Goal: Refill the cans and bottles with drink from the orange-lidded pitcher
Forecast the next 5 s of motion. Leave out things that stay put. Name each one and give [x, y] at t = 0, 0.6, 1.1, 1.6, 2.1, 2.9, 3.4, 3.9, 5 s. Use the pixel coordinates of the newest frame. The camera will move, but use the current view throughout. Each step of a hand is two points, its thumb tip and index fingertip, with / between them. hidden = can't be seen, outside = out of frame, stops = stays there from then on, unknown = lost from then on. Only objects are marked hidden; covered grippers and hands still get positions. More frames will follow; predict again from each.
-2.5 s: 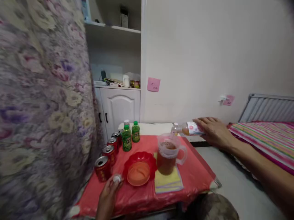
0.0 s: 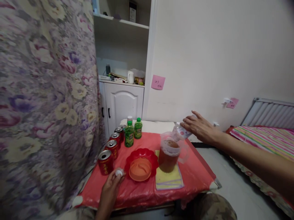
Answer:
clear bottle with pink and white label: [184, 131] [190, 133] [191, 133] [202, 144] [168, 196] [168, 210] [166, 212] [164, 211] [166, 210]
white bottle cap: [119, 173] [119, 173] [119, 173] [119, 173] [123, 177] [158, 190] [156, 191] [156, 192] [158, 189]
left hand: [120, 173]/[118, 169] [121, 173]/[118, 169] [121, 173]/[118, 168] [121, 173]/[118, 170] [126, 177]/[123, 172] [164, 194]/[162, 190] [161, 198]/[161, 193] [157, 202]/[163, 187] [163, 195]/[163, 181]
right hand: [191, 127]/[182, 126] [198, 129]/[188, 126] [202, 133]/[189, 127] [201, 153]/[197, 136] [178, 219]/[164, 191] outside/[162, 196] outside/[161, 199] outside/[159, 199] outside/[160, 196]

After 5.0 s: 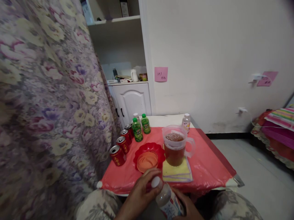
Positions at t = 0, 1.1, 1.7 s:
left hand: [160, 188]/[162, 174] [158, 190]/[160, 182] [159, 192]/[161, 184]

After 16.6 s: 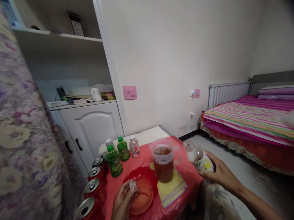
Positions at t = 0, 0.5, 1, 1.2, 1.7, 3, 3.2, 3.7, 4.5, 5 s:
clear bottle with yellow and white label: [200, 159] [194, 146] [190, 142] [188, 140] [186, 139] [182, 138] stops
right hand: [200, 171]/[196, 151] [195, 157]/[192, 140] unknown

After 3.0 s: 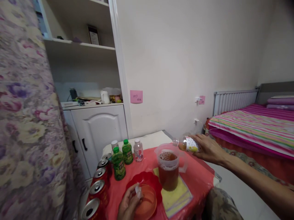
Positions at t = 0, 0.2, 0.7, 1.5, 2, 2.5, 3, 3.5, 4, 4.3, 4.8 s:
clear bottle with yellow and white label: [189, 144] [188, 144] [188, 144] [187, 143] [187, 143] [186, 143] [186, 143] [185, 142] [185, 140] stops
right hand: [195, 150]/[189, 139] [195, 150]/[188, 138] [195, 149]/[187, 137] [195, 148]/[187, 137] [194, 148]/[186, 137] [192, 148]/[186, 137] [191, 148]/[185, 138] [191, 147]/[185, 137] [191, 144]/[185, 134] stops

